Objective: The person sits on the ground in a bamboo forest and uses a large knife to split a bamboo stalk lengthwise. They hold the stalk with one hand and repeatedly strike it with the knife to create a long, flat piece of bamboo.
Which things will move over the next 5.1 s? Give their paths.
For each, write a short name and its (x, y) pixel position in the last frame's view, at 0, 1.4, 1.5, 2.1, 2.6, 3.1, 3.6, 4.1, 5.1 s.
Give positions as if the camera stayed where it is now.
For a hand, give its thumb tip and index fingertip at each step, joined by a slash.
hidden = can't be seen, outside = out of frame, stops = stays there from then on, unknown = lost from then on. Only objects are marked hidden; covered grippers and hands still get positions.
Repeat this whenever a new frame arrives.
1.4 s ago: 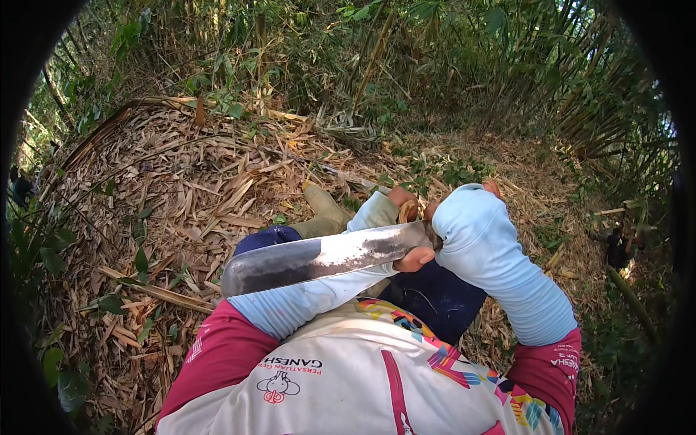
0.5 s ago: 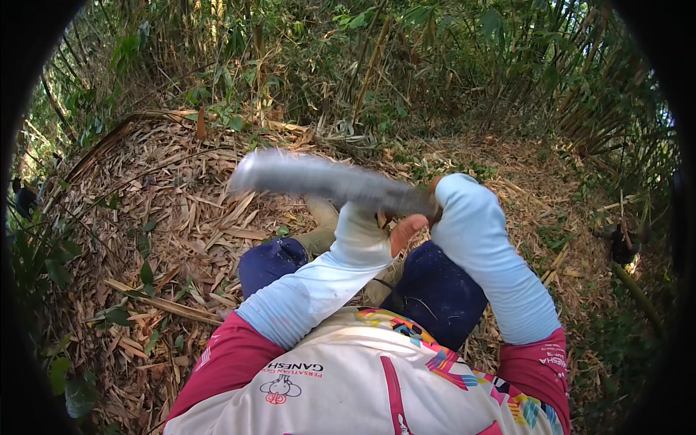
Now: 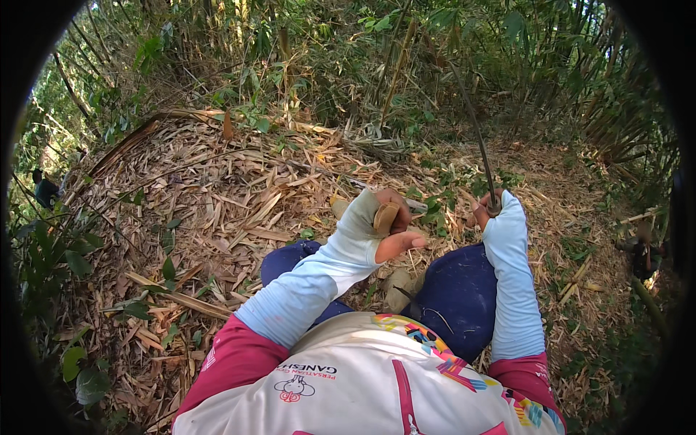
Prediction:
large steel machete: (478, 141) (375, 226) (375, 238) (375, 259) (381, 245) (422, 133) (405, 181) (367, 247) (371, 238)
flat bamboo strip: (384, 221) (408, 198) (416, 207) (429, 222) (432, 211) (425, 231) (416, 216) (418, 214) (420, 207)
left hand: (421, 242)/(401, 220) (437, 226)/(426, 189) (446, 240)/(435, 197) (455, 295)/(434, 223) (466, 261)/(443, 207) (466, 236)/(436, 215) (457, 262)/(432, 206) (429, 247)/(420, 209) (460, 257)/(440, 198)
right hand: (475, 204)/(485, 204) (462, 229)/(457, 215) (464, 240)/(454, 214) (465, 247)/(461, 230) (468, 235)/(468, 224) (483, 185)/(481, 173) (474, 223)/(476, 199) (451, 248)/(453, 226) (454, 236)/(454, 219)

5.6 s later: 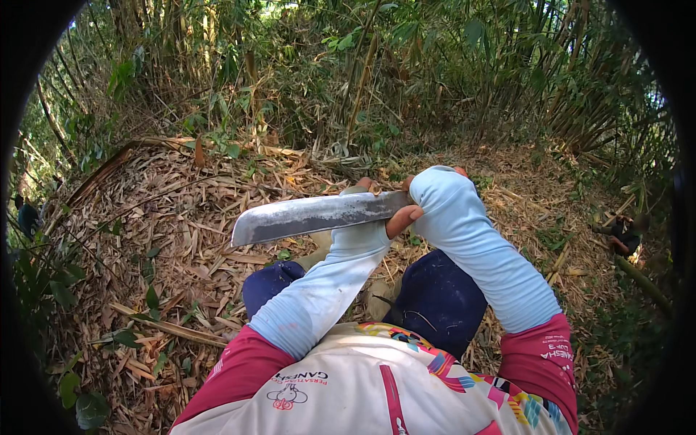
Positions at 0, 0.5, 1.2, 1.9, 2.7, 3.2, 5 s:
large steel machete: (343, 211) (464, 147) (422, 166) (410, 179) (412, 176) (343, 260) (342, 282)
flat bamboo strip: (368, 211) (346, 206) (357, 253) (344, 242) (348, 246) (369, 225) (382, 239)
left hand: (415, 216)/(382, 192) (400, 226)/(352, 214) (386, 214)/(369, 198) (347, 185)/(329, 161) (351, 189)/(355, 182) (388, 246)/(381, 212) (415, 287)/(400, 229)
right hand: (418, 212)/(413, 199) (480, 200)/(480, 197) (449, 216)/(454, 211) (441, 220)/(447, 211) (437, 218)/(444, 207) (434, 245)/(421, 227) (434, 262)/(422, 242)

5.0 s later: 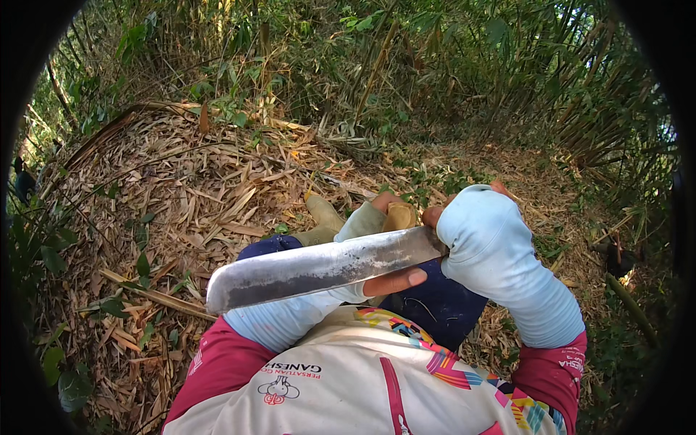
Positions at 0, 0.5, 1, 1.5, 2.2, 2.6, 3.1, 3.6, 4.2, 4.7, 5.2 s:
large steel machete: (350, 261) (351, 263) (356, 219) (450, 143) (357, 260) (356, 259) (365, 252) (490, 131) (455, 145) (430, 152) (429, 154)
flat bamboo strip: (399, 220) (401, 218) (391, 190) (391, 215) (403, 219) (406, 221) (400, 214) (386, 218) (341, 217) (341, 204) (342, 210)
left hand: (429, 273)/(418, 211) (430, 272)/(433, 220) (443, 229)/(406, 223) (430, 249)/(392, 200) (384, 193)/(424, 202) (392, 199)/(419, 204) (363, 194)/(411, 200) (427, 254)/(383, 223) (373, 154)/(352, 135) (355, 153)/(345, 143) (360, 156)/(349, 143)
right hand: (447, 250)/(438, 227) (448, 242)/(443, 226) (447, 207)/(445, 196) (482, 209)/(484, 196) (453, 255)/(446, 229) (446, 253)/(447, 228) (451, 250)/(451, 220) (515, 183)/(519, 179) (456, 196)/(457, 192) (450, 202)/(452, 198) (446, 202)/(451, 197)

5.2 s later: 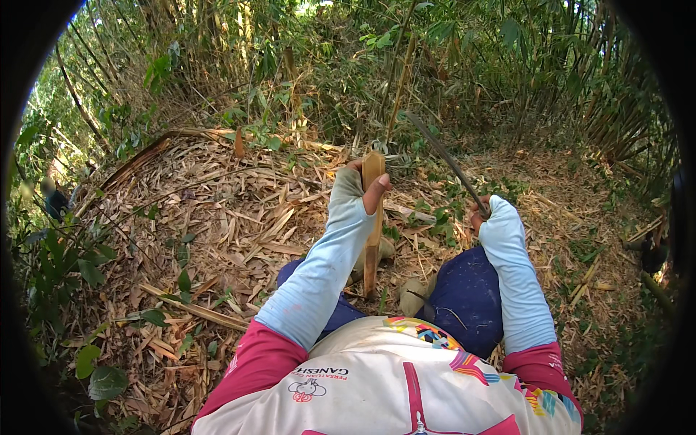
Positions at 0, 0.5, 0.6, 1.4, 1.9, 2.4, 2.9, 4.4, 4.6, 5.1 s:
large steel machete: (455, 167) (383, 243) (382, 254) (378, 270) (378, 272) (384, 258) (387, 274) (379, 276) (379, 281) (388, 278)
flat bamboo strip: (374, 226) (397, 214) (404, 223) (415, 237) (415, 237) (418, 230) (417, 236) (421, 240) stops
left hand: (388, 175)/(378, 163) (411, 222)/(406, 197) (416, 242)/(413, 209) (424, 251)/(423, 229) (422, 244)/(425, 231) (422, 230)/(427, 228) (439, 231)/(419, 229) (442, 240)/(426, 231) (440, 244)/(425, 234) (434, 236)/(429, 231)
right hand: (474, 213)/(478, 208) (460, 240)/(453, 222) (464, 249)/(454, 227) (458, 259)/(451, 240) (458, 259)/(450, 241) (465, 252)/(456, 233) (467, 260)/(463, 246) (447, 254)/(446, 245) (451, 258)/(448, 245) (465, 257)/(462, 242)

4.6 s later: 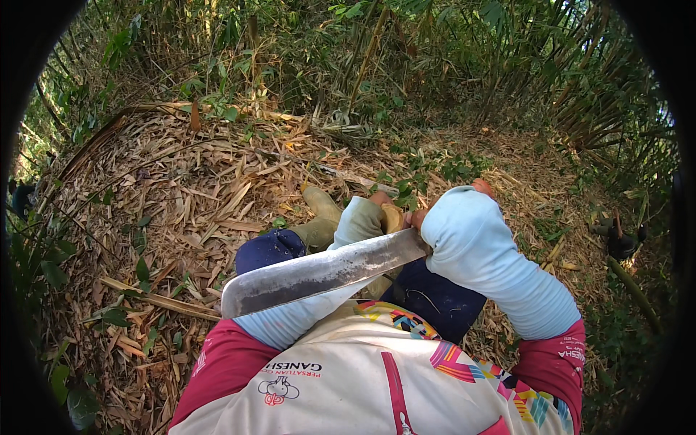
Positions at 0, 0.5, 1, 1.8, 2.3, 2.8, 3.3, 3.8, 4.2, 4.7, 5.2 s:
large steel machete: (346, 265) (355, 261) (462, 123) (364, 246) (350, 251) (352, 255) (475, 126) (433, 126) (430, 132) (418, 138) (322, 222)
flat bamboo strip: (391, 221) (392, 217) (418, 295) (387, 211) (386, 214) (388, 215) (367, 206) (339, 183) (334, 187) (343, 201) (360, 189)
left hand: (411, 223)/(394, 212) (405, 214)/(399, 208) (419, 282)/(408, 284) (372, 186)/(385, 189) (377, 193)/(388, 195) (377, 198)/(388, 199) (401, 219)/(371, 211) (356, 156)/(354, 154) (350, 114)/(347, 121) (362, 151)/(361, 149) (373, 189)/(367, 193)
right hand: (425, 240)/(422, 225) (441, 239)/(437, 222) (508, 163)/(505, 159) (447, 236)/(440, 218) (436, 243)/(431, 221) (439, 237)/(433, 219) (493, 173)/(498, 171) (459, 188)/(463, 181) (453, 192)/(454, 186) (447, 191)/(453, 181) (406, 227)/(391, 203)

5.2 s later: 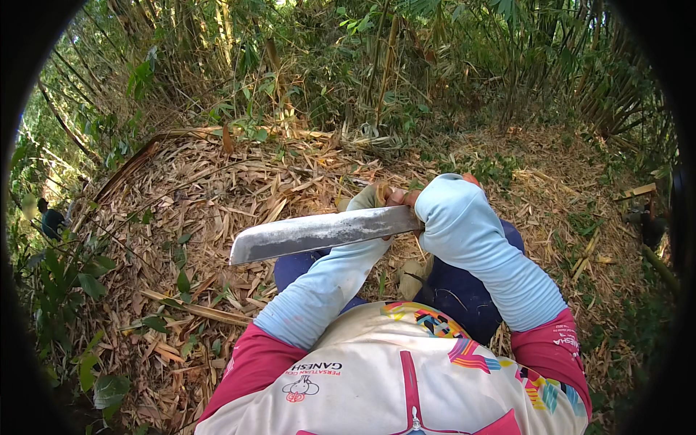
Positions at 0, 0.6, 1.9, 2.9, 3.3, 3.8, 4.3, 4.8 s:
large steel machete: (348, 227) (356, 236) (353, 239) (443, 161) (468, 139) (433, 152) stops
flat bamboo strip: (382, 195) (394, 203) (387, 211) (378, 235) (354, 211) (354, 218) (353, 209) (362, 215)
left hand: (394, 194)/(389, 198) (394, 202)/(406, 196) (378, 199)/(387, 199) (387, 212)/(382, 224) (373, 207)/(368, 212) (367, 162)/(369, 168) (350, 145)/(349, 124) (373, 168)/(375, 149)
right hand: (427, 227)/(411, 205) (438, 230)/(425, 213) (436, 233)/(425, 216) (549, 165)/(548, 165) (496, 193)/(499, 189) (473, 196)/(479, 184) stops

